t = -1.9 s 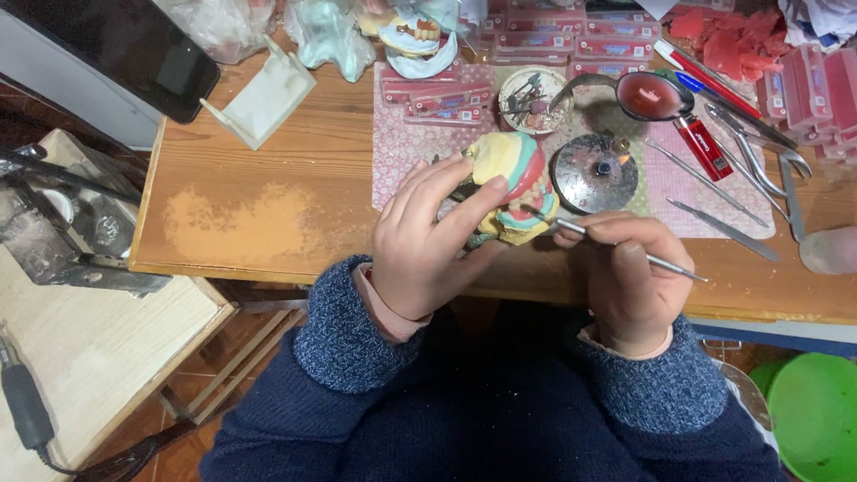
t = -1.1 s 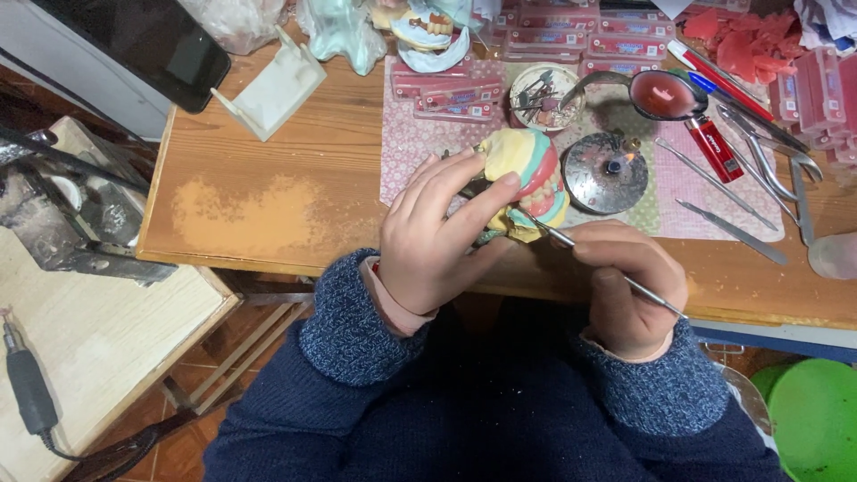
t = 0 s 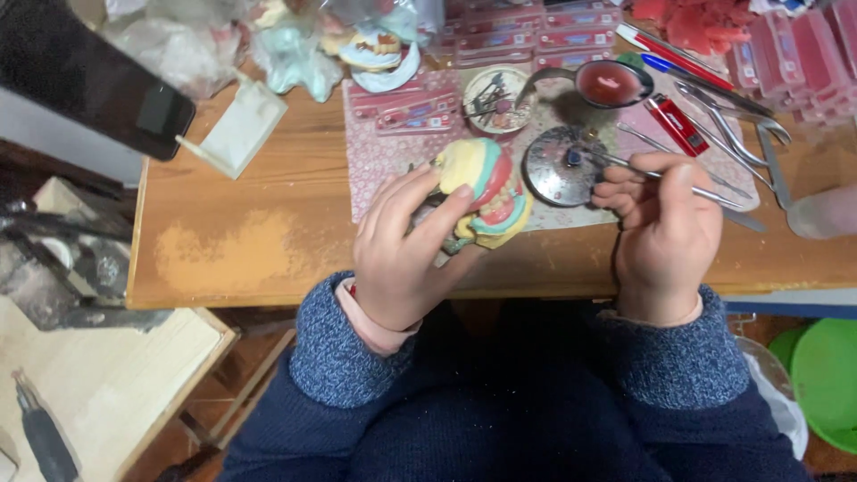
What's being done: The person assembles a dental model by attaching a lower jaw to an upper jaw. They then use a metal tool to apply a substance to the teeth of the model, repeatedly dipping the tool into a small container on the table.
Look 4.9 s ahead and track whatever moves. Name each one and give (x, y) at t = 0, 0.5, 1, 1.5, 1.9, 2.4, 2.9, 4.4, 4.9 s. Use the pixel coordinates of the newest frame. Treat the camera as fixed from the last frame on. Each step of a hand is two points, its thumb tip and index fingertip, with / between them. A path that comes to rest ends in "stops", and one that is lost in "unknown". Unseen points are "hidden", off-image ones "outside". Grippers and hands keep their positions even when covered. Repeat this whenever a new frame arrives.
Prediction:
metal wax knife: (659, 177) (664, 179) (663, 181) (646, 200) (578, 253) (587, 247) (575, 247) (669, 181) (671, 182)
right hand: (694, 164)/(647, 168) (697, 165)/(650, 172) (697, 167)/(652, 172) (680, 187)/(635, 192) (586, 260)/(559, 240) (606, 253)/(571, 242) (589, 251)/(556, 240) (694, 167)/(651, 168) (696, 166)/(652, 167)

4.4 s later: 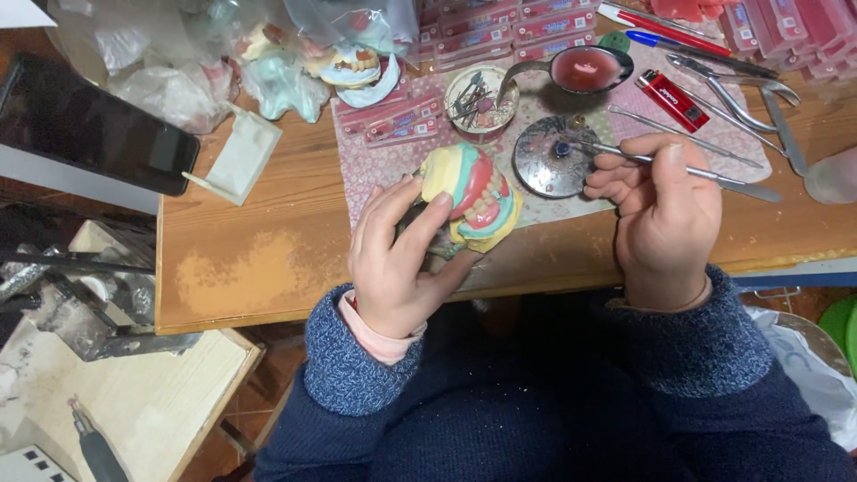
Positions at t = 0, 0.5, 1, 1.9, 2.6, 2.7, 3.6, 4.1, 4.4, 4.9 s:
metal wax knife: (656, 163) (658, 164) (657, 164) (574, 218) (585, 216) (581, 219) (572, 253) (565, 254) (564, 254) (548, 266)
right hand: (679, 146)/(636, 152) (681, 146)/(638, 151) (683, 147)/(639, 154) (602, 210)/(568, 215) (613, 209)/(579, 217) (613, 209)/(578, 218) (580, 254)/(555, 253) (573, 256)/(550, 253) (574, 257)/(548, 248) (543, 270)/(531, 255)

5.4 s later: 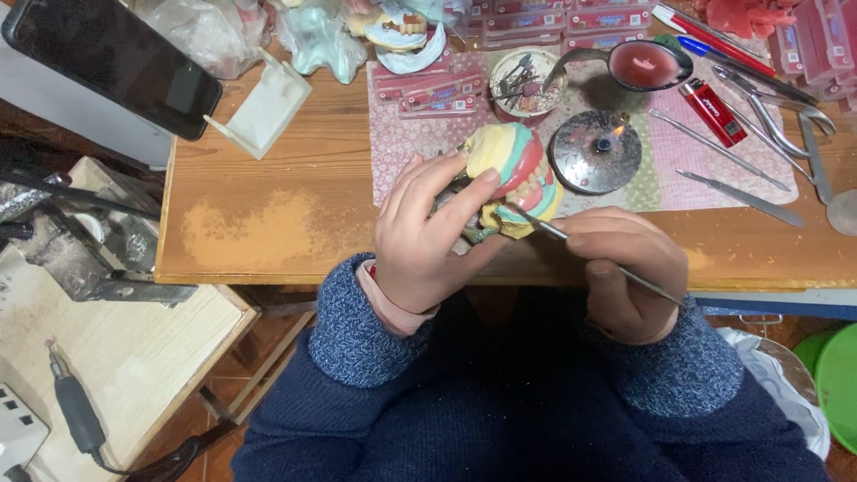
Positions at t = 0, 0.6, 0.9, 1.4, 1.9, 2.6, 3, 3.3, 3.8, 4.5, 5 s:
dental model on hinged articulator: (509, 181) (508, 180) (505, 181) (503, 181) (509, 184) (501, 223) (479, 213) (478, 213) (480, 218) (453, 192) (465, 157)
metal wax knife: (596, 254) (615, 214) (617, 205) (776, 123) (755, 139) (577, 186) (558, 193) (557, 195) (555, 209) (520, 187) (511, 183)
left hand: (498, 239)/(492, 173) (500, 236)/(488, 172) (502, 235)/(487, 172) (504, 232)/(487, 174) (506, 234)/(486, 172) (477, 263)/(460, 176) (472, 250)/(455, 156) (468, 248)/(455, 159) (470, 275)/(451, 162) (444, 190)/(439, 133) (507, 79)/(506, 83)
right hand: (592, 257)/(578, 242) (646, 207)/(613, 209) (651, 197)/(617, 207) (801, 110)/(754, 119) (778, 128)/(741, 117) (509, 276)/(571, 218) (479, 257)/(547, 217) (480, 256)/(547, 219) (479, 269)/(543, 234) (467, 239)/(512, 216) (475, 237)/(506, 204)

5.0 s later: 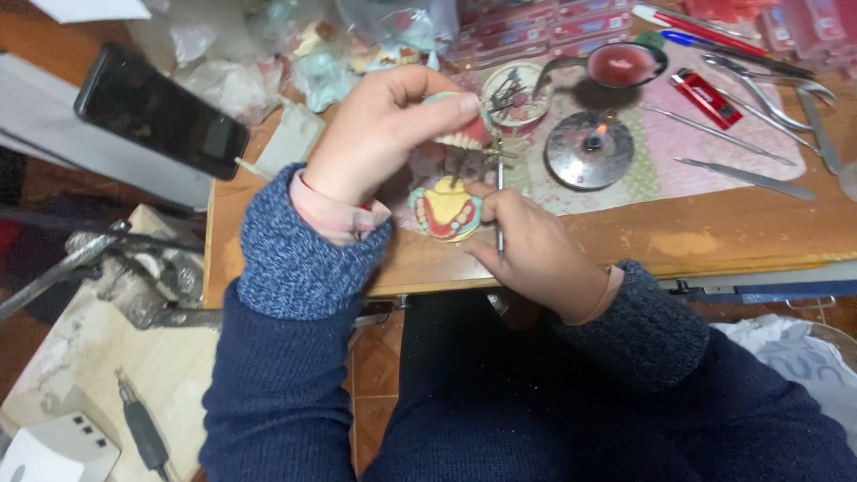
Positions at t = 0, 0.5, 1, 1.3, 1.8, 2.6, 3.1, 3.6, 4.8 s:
dental model on hinged articulator: (453, 174) (467, 151) (457, 149) (446, 155) stops
metal wax knife: (499, 194) (705, 155) (687, 167) (684, 167) (674, 175) (666, 178) stops
left hand: (466, 104)/(470, 107) (450, 52)/(469, 94) (462, 164)/(429, 63) (416, 203)/(365, 126) (411, 225)/(378, 188) (402, 230)/(369, 190) (389, 232)/(362, 200) (391, 233)/(365, 204) (460, 251)/(392, 171)
right hand: (468, 246)/(492, 212) (697, 184)/(692, 176) (690, 172)/(688, 165) (655, 185)/(665, 182) (566, 192)/(575, 184) (564, 194)/(578, 182) (631, 73)/(656, 65) (692, 46)/(710, 42) (773, 191)/(786, 188)

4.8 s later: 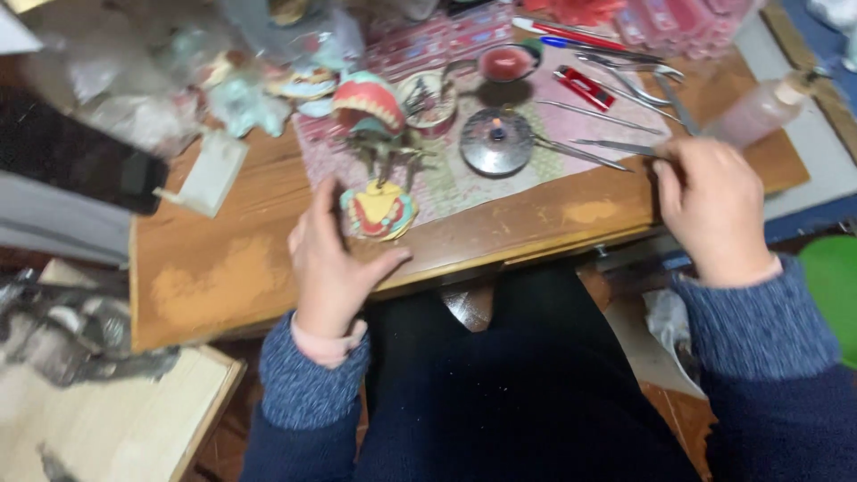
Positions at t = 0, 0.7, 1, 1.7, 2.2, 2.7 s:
dental model on hinged articulator: (376, 157) (376, 157) (376, 157) (397, 158) stops
thin double-ended metal carver: (600, 116) (630, 105) (538, 211) (489, 224) (472, 252) (473, 229)
left hand: (404, 251)/(326, 178) (381, 250)/(319, 173) (396, 246)/(364, 197) (402, 227)/(390, 219) stops
right hand: (658, 165)/(667, 161) (669, 142)/(669, 137) (481, 214)/(490, 209) (435, 223)/(452, 217) (411, 239)/(434, 241) (411, 225)/(434, 226)

